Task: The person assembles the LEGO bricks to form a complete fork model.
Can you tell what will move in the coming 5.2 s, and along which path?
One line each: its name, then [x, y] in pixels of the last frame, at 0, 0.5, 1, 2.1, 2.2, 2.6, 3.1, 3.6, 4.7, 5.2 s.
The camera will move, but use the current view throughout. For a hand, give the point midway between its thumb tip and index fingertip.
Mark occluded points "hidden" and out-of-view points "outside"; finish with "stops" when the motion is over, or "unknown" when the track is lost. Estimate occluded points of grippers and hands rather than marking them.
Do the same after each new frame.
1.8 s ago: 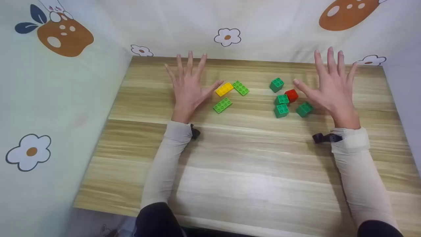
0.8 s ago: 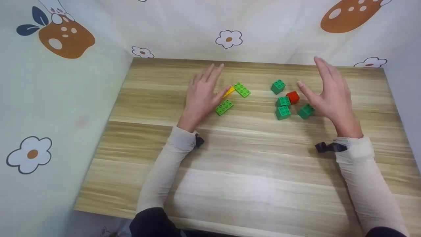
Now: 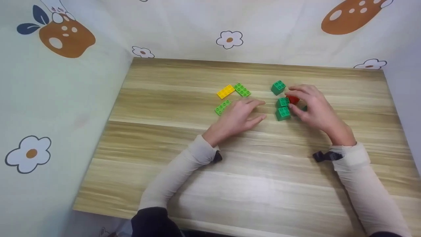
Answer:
green square brick: [283, 114] [283, 114] [281, 112] [259, 114] stops
green square brick: [283, 103] [283, 103] [284, 102] [267, 102] [265, 102] [263, 107] stops
left hand: [263, 112] [277, 117] [279, 115] [257, 114] stops
right hand: [285, 102] [284, 102] [283, 104] [266, 104] [264, 105] [262, 109] stops

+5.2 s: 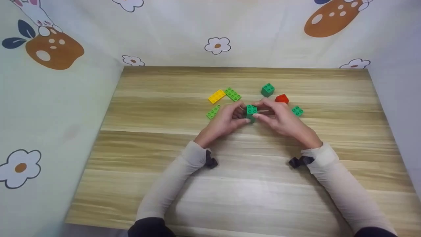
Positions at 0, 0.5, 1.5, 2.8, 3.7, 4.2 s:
green square brick: [251, 118] [251, 118] [251, 119] [242, 88] stops
green square brick: [252, 111] [252, 111] [251, 111] [242, 78] stops
left hand: [246, 119] [246, 119] [244, 117] [215, 115] stops
right hand: [250, 114] [251, 114] [251, 116] [243, 81] [236, 98] [235, 99]

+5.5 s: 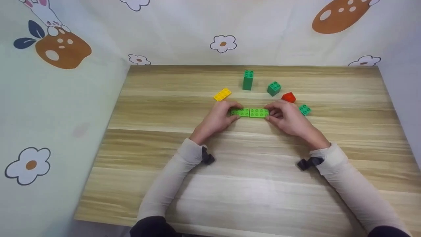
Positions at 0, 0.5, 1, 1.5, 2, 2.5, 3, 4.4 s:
green square brick: [305, 111] [305, 111] [305, 111] [305, 111] [303, 110] [298, 106] [282, 108] [266, 111]
right hand: [263, 115] [263, 115] [276, 108] [293, 109] [295, 112] [291, 108] [276, 110] [261, 113]

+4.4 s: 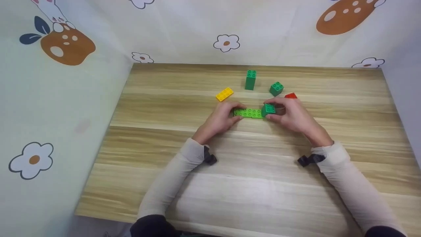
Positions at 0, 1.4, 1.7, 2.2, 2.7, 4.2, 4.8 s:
red block: [291, 97] [291, 97] [291, 97] [291, 97] [291, 97] [288, 96] [278, 92]
right hand: [263, 113] [258, 112] [258, 112] [257, 111] [270, 100] [284, 98] [274, 94]

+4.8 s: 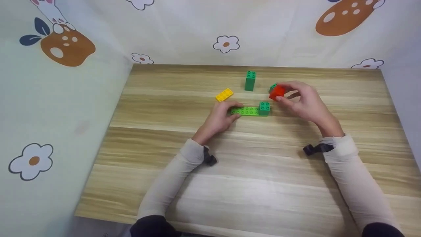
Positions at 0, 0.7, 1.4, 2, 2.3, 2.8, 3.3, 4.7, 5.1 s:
red block: [278, 93] [265, 94] [255, 103] [252, 107] stops
right hand: [274, 95] [262, 97] [253, 106] [249, 110] [248, 110] stops

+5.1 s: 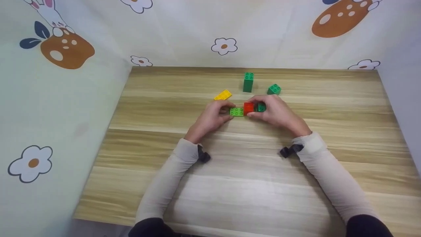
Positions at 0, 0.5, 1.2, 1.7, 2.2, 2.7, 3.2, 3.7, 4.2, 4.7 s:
green square brick: [274, 90] [274, 90] [274, 90] [274, 91] [272, 92] [272, 91] [265, 89] [258, 91] [244, 97] [238, 102]
right hand: [244, 112] [246, 105] [266, 91] [271, 91] [271, 92] [270, 91] [263, 89] [255, 92] [243, 98] [235, 104]

